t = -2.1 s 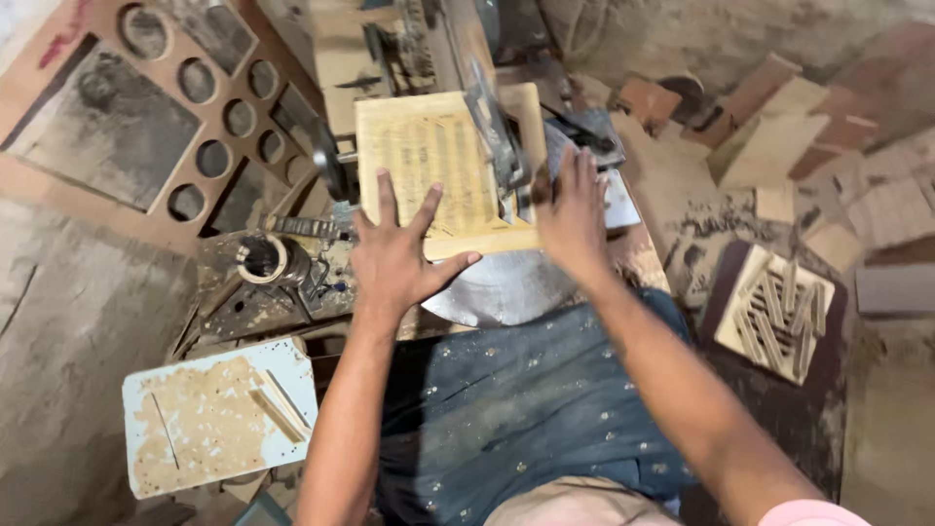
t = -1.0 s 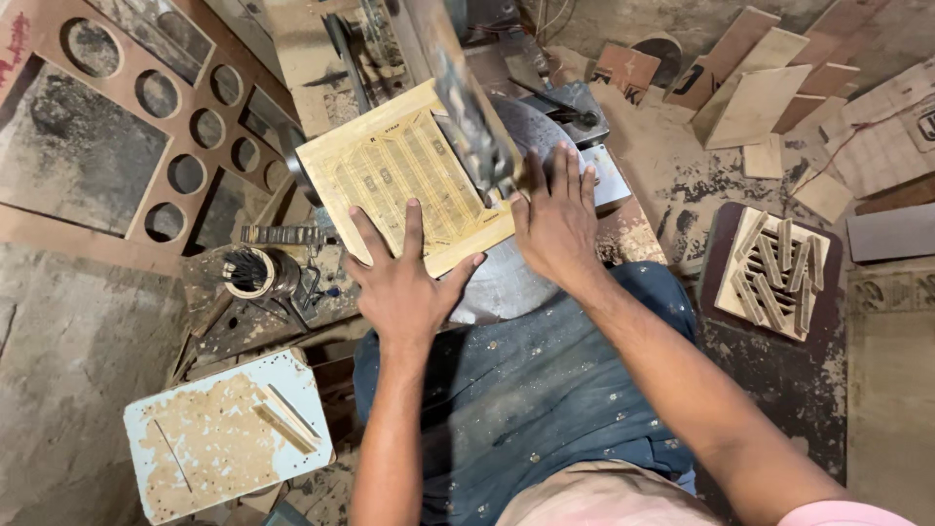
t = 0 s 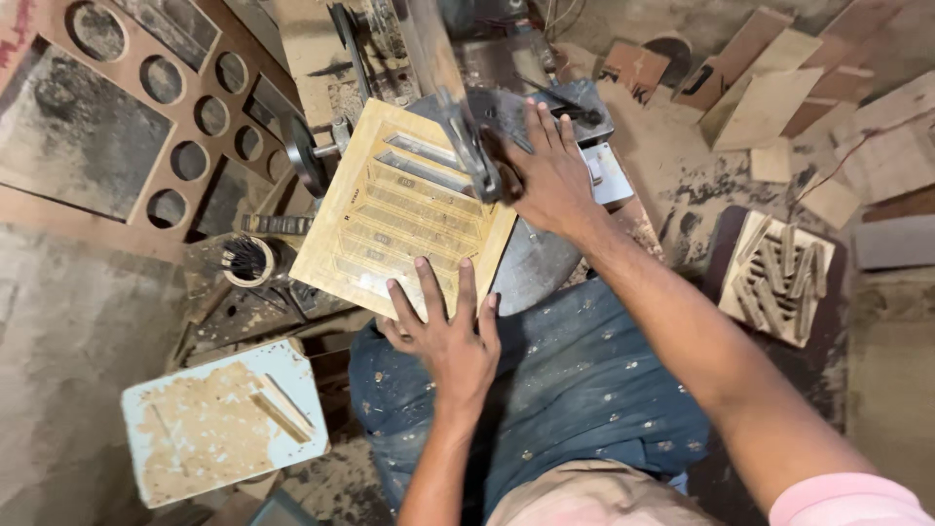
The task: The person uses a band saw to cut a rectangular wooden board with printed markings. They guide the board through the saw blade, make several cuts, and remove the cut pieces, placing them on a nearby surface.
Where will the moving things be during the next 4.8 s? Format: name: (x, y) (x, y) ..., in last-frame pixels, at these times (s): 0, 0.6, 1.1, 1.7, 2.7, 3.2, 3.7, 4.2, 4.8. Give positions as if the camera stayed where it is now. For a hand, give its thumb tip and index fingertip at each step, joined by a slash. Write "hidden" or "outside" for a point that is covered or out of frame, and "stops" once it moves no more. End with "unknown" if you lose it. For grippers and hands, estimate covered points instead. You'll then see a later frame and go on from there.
wooden board with printed pattern: (408, 216) (404, 213) (406, 203) (405, 200) (404, 197) (418, 203) (415, 205) (418, 207) (421, 218)
left hand: (493, 295)/(468, 260) (489, 289)/(467, 259) (500, 280)/(478, 250) (498, 276)/(477, 248) (494, 273)/(471, 242) (455, 172)/(457, 135) (455, 175)/(459, 145) (467, 175)/(461, 130) (465, 177)/(468, 137)
right hand: (498, 171)/(493, 132) (508, 170)/(495, 126) (515, 164)/(518, 101) (525, 173)/(512, 125) (518, 175)/(501, 112) (509, 157)/(497, 109) (487, 271)/(499, 221) (491, 273)/(505, 223) (509, 269)/(511, 216)

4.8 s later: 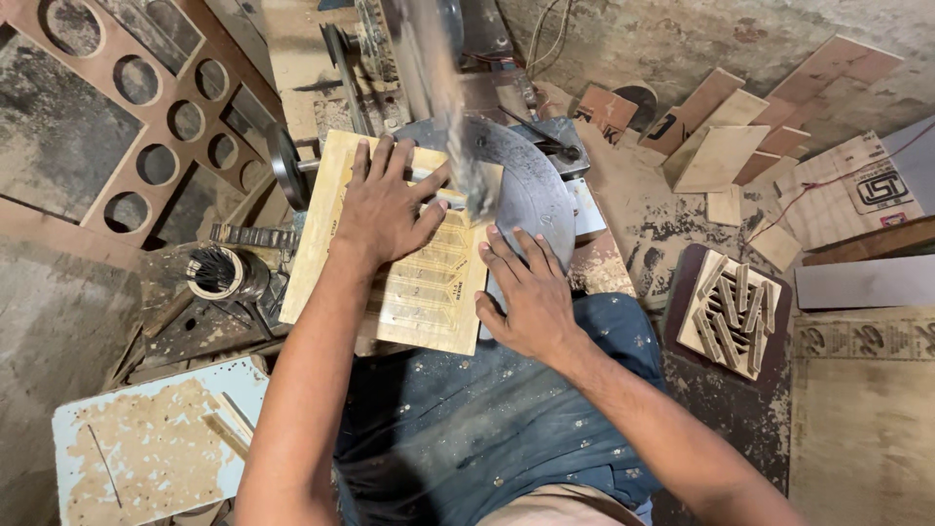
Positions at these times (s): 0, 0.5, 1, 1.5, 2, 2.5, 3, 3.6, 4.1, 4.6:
wooden board with printed pattern: (397, 241) (408, 260) (463, 299) (498, 292) (503, 292) (506, 287) stops
left hand: (443, 204)/(448, 165) (427, 198)/(435, 165) (390, 263)/(388, 221) (458, 254)/(428, 203) (459, 257)/(429, 202) (464, 259)/(432, 202) (467, 266)/(440, 202) (468, 257)/(442, 197) (467, 265)/(439, 209) (467, 260)/(440, 201)
right hand: (482, 296)/(486, 244) (483, 287)/(490, 239) (496, 256)/(493, 217) (502, 237)/(483, 206) (558, 292)/(583, 231) (567, 298)/(587, 250) stops

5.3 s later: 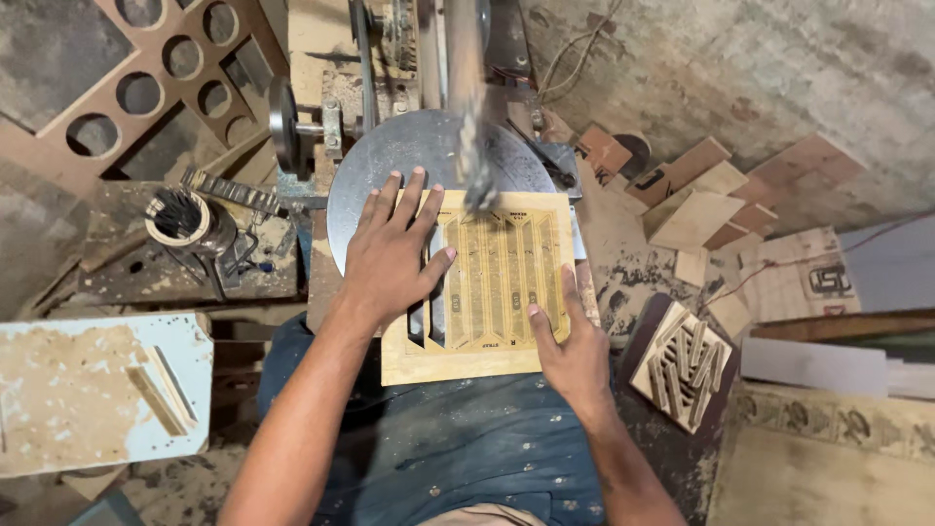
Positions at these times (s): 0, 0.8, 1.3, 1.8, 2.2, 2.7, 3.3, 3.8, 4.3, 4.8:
wooden board with printed pattern: (479, 282) (479, 272) (478, 278) (478, 277) (478, 277) (478, 275) (477, 272) (478, 270) (480, 263) (478, 258)
left hand: (452, 250)/(437, 186) (453, 241)/(437, 178) (452, 246)/(437, 181) (453, 244)/(437, 183) (451, 247)/(436, 183) (452, 244)/(436, 180) (451, 240)/(436, 176) (452, 235)/(437, 173) (454, 232)/(441, 169) (454, 227)/(441, 166)

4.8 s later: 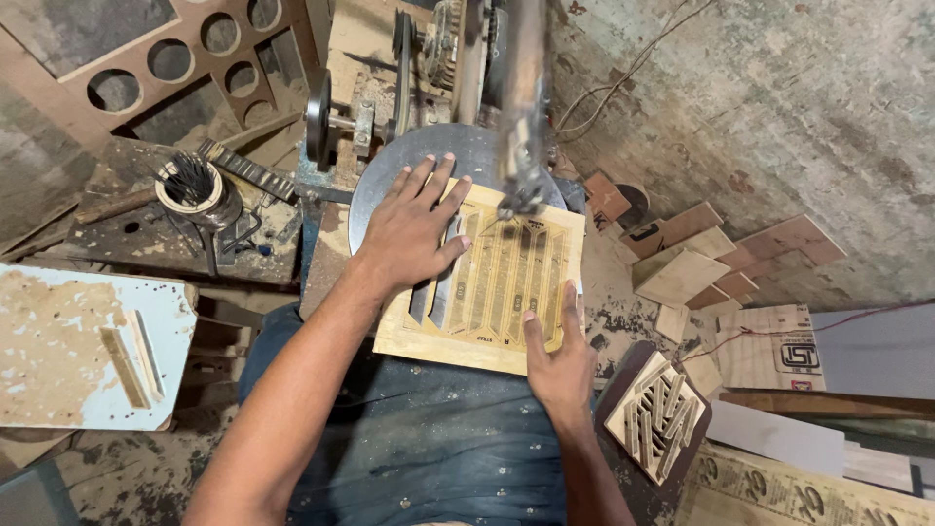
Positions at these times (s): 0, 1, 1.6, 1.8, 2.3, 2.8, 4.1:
wooden board with printed pattern: (485, 273) (487, 265) (487, 258) (486, 258) (486, 256) (487, 251) (490, 262)
left hand: (467, 239)/(465, 178) (468, 230)/(464, 168) (472, 226)/(471, 163) (471, 225)/(471, 162) (473, 219)/(469, 159) (475, 220)/(472, 157) (461, 224)/(462, 166)
right hand: (529, 316)/(574, 283) (528, 309)/(573, 278) (531, 308)/(575, 281) (530, 295)/(577, 262) (530, 294)/(579, 264) (531, 290)/(576, 261) (557, 279)/(570, 257)

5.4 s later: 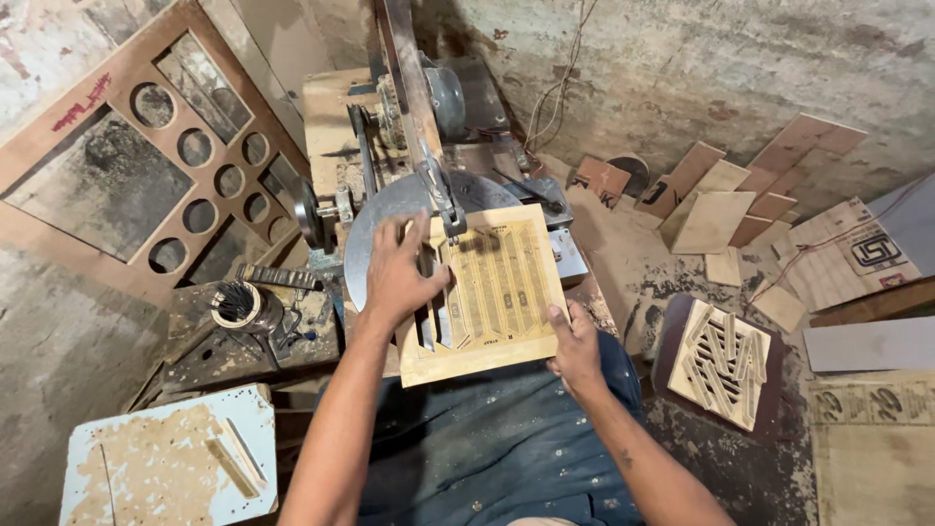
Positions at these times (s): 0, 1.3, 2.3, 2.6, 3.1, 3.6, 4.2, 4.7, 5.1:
wooden board with printed pattern: (476, 292) (473, 271) stops
thin cut wooden strip: hidden (325, 348) (207, 480) stops
left hand: (443, 272)/(421, 209) (337, 383)/(318, 368) (240, 484)/(202, 510) (274, 492)/(233, 513) (292, 467)/(254, 478) (297, 462)/(259, 473) (278, 457)/(242, 462) (472, 267)/(452, 243) (473, 261)/(465, 261)
right hand: (554, 305)/(545, 306) (557, 296)/(548, 295) (611, 465)/(613, 454) (632, 515)/(622, 492) outside/(626, 503) (637, 507)/(627, 480) outside/(631, 501) (444, 176)/(447, 181) (450, 168)/(450, 185)

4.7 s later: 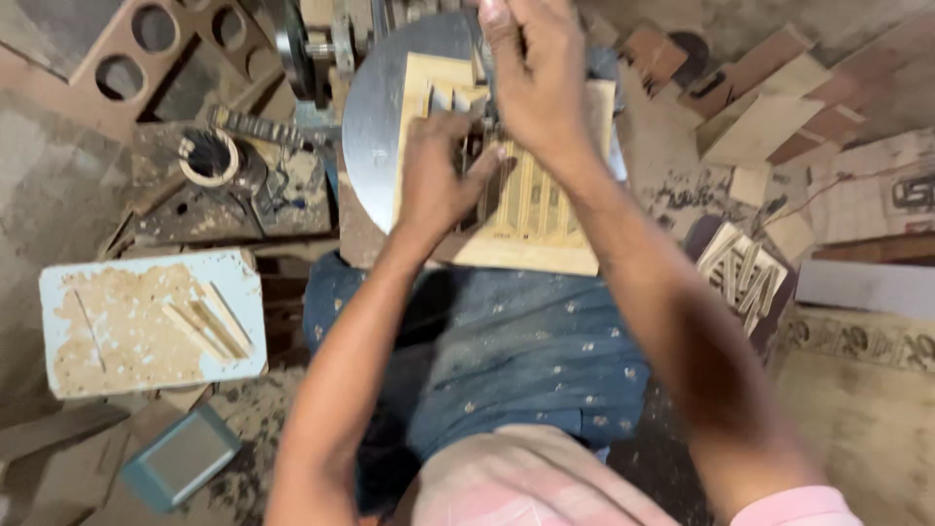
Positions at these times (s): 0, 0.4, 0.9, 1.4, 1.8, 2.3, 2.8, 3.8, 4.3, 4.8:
wooden board with printed pattern: (504, 164) (504, 164) (504, 164) (504, 164) (504, 160) (492, 130) (534, 107) (559, 119) (569, 93) (500, 140)
left hand: (502, 152)/(482, 116) (501, 143)/(491, 140) (500, 134)/(502, 134) (493, 133)/(494, 113) (452, 186)/(400, 154) (444, 132)/(446, 103) (502, 132)/(504, 123) (536, 124)/(540, 93) (521, 108)/(544, 109) (393, 159)/(366, 130)
right hand: (494, 12)/(493, 21) outside/(497, 28) outside outside (578, 193)/(584, 193) (592, 171)/(572, 177) (645, 177)/(619, 188) (645, 190)/(591, 190) (650, 183)/(631, 194) (613, 179)/(598, 171)

